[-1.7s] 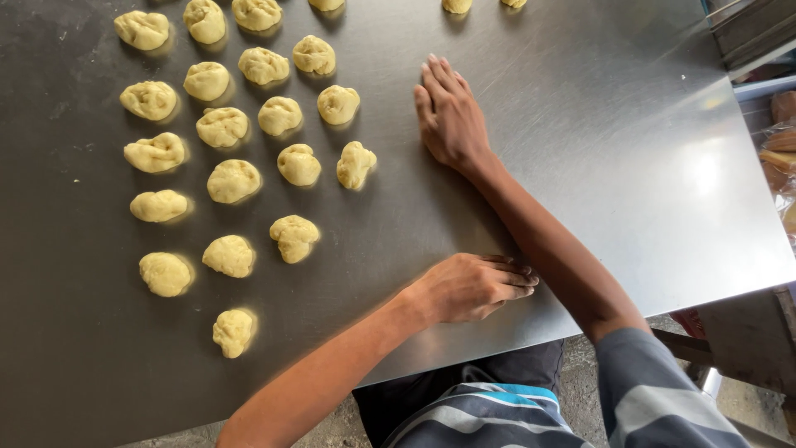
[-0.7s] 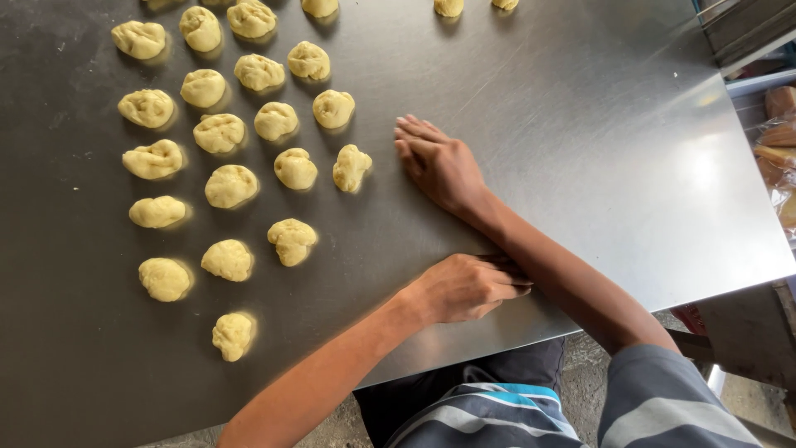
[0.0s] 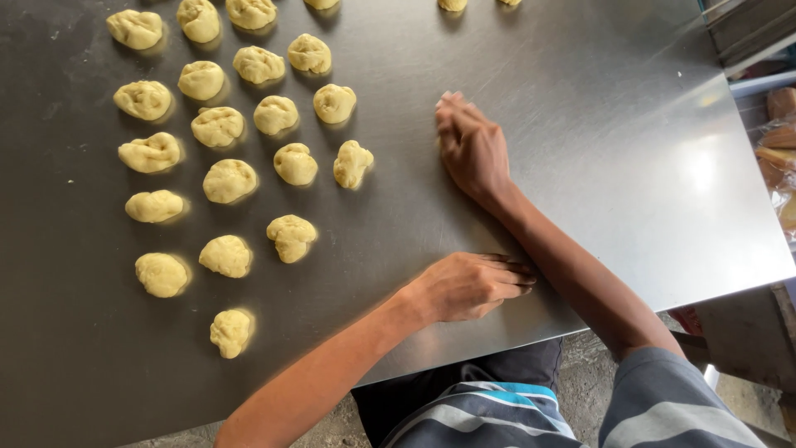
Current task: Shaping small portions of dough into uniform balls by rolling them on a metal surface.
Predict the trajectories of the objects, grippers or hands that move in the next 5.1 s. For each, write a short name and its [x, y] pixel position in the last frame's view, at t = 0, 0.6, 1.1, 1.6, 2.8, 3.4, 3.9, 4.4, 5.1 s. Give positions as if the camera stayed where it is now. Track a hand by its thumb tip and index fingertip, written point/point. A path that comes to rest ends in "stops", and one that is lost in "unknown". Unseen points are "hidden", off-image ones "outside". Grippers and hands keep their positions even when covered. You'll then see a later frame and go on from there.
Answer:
small yellow dough ball: hidden [422, 157] [449, 164] [445, 166] [465, 151] [466, 144] hidden hidden hidden
right hand: [439, 114]/[436, 104] [419, 154]/[407, 141] [440, 179]/[441, 140] [440, 181]/[432, 155] [483, 136]/[453, 139] [455, 131]/[450, 127] unknown

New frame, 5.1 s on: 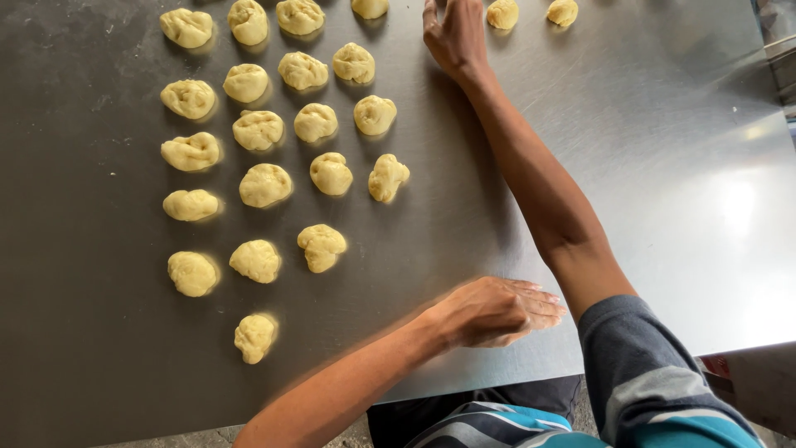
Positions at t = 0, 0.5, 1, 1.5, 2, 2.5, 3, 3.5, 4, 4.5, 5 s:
lumpy yellow dough piece: [388, 178] [388, 178] [388, 178] [388, 178] [435, 174] [482, 171] [461, 184] [464, 201] [466, 215] [462, 204] [454, 203]
left hand: [528, 318]/[561, 316] [523, 316]/[559, 315] [529, 321]/[561, 318] [529, 323]/[556, 324] [530, 340]/[520, 344] [539, 342]/[558, 340] [538, 337]/[550, 340] [538, 334]/[530, 339] [536, 330]/[525, 342] [535, 336]/[561, 338] [532, 335]/[555, 339]
right hand: [432, 0]/outside outside [447, 36]/outside [409, 129]/[404, 124] [408, 169]/[397, 152] [487, 130]/[476, 166] [442, 183]/[443, 157] [426, 192]/[431, 160] [463, 225]/[459, 211] [465, 216]/[468, 186] [454, 217]/[446, 202]

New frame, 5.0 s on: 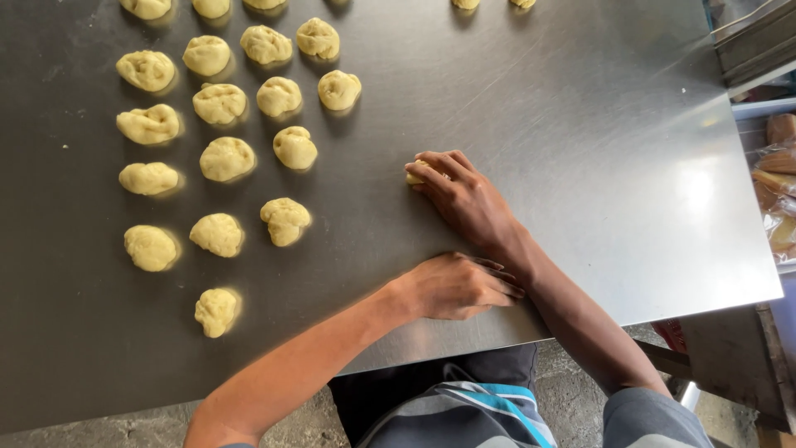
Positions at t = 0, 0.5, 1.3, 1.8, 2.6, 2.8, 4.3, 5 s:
lumpy yellow dough piece: [417, 174] [493, 98] [406, 164] [405, 161] [418, 176] [412, 175] hidden [444, 132]
left hand: [493, 302]/[514, 305] [494, 298]/[518, 300] [503, 294]/[482, 306] [498, 304]/[513, 307] [498, 296]/[510, 306] [501, 296]/[507, 306] [493, 298]/[518, 302] [494, 305]/[518, 302]
right hand: [415, 186]/[406, 170] [488, 108]/[489, 77] [406, 195]/[400, 154] [400, 170]/[403, 131] [443, 151]/[426, 132] [414, 172]/[411, 146] [435, 80]/[432, 64] [445, 93]/[442, 73]

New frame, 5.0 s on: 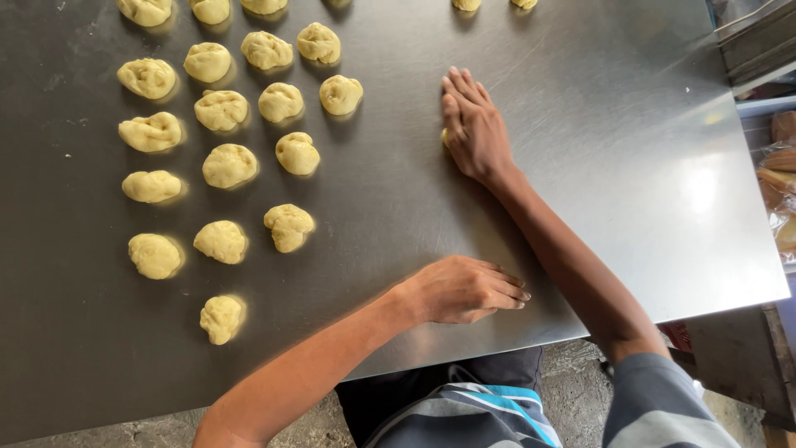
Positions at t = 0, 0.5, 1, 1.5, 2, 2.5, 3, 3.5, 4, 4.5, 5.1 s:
lumpy yellow dough piece: [446, 137] [447, 139] [447, 141] [447, 143] [449, 153] [452, 163] [455, 174] [454, 169] [454, 165] [453, 160] hidden
right hand: [447, 99]/[444, 78] [417, 161]/[413, 134] [398, 93]/[396, 72] [457, 113]/[458, 94] [405, 154]/[392, 133] [429, 98]/[428, 76] [453, 150]/[449, 124] [394, 154]/[383, 128] [418, 97]/[421, 75] [458, 133]/[460, 111] [440, 166]/[439, 141]

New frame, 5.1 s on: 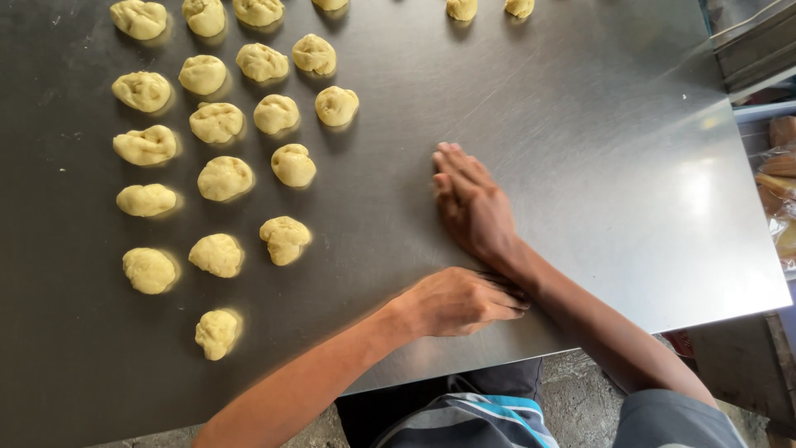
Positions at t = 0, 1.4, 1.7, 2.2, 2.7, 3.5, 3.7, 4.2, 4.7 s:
lumpy yellow dough piece: hidden [438, 194] hidden hidden hidden [443, 159] [444, 165] [446, 183] hidden
right hand: [437, 179]/[435, 153] [438, 175]/[436, 151] [431, 105]/[425, 90] [421, 182]/[419, 156] [416, 99]/[411, 85] [444, 111]/[440, 97] [388, 128]/[377, 114] [448, 159]/[446, 141] [402, 157]/[397, 136]

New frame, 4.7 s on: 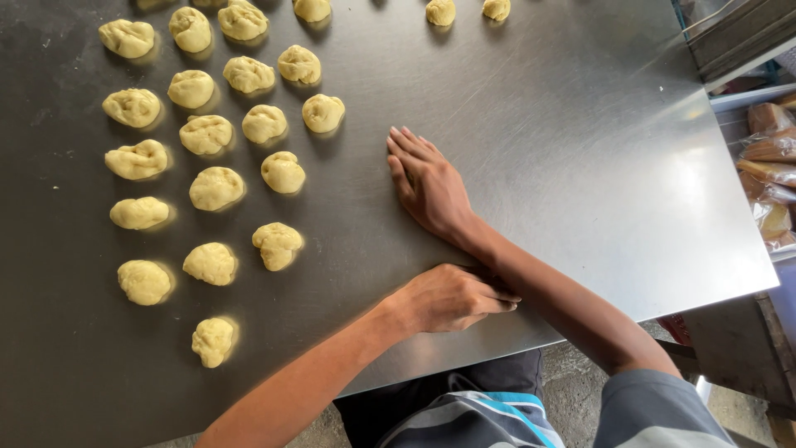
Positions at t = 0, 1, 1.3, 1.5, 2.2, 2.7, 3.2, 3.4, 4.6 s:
lumpy yellow dough piece: hidden hidden [437, 166] [438, 166] [439, 166] hidden hidden hidden [434, 184]
right hand: [390, 159]/[384, 138] [400, 196]/[391, 179] [438, 125]/[434, 113] [395, 108]/[389, 100] [440, 126]/[437, 109] [386, 180]/[375, 160] [414, 110]/[409, 100] [372, 154]/[361, 133] [436, 172]/[430, 156]

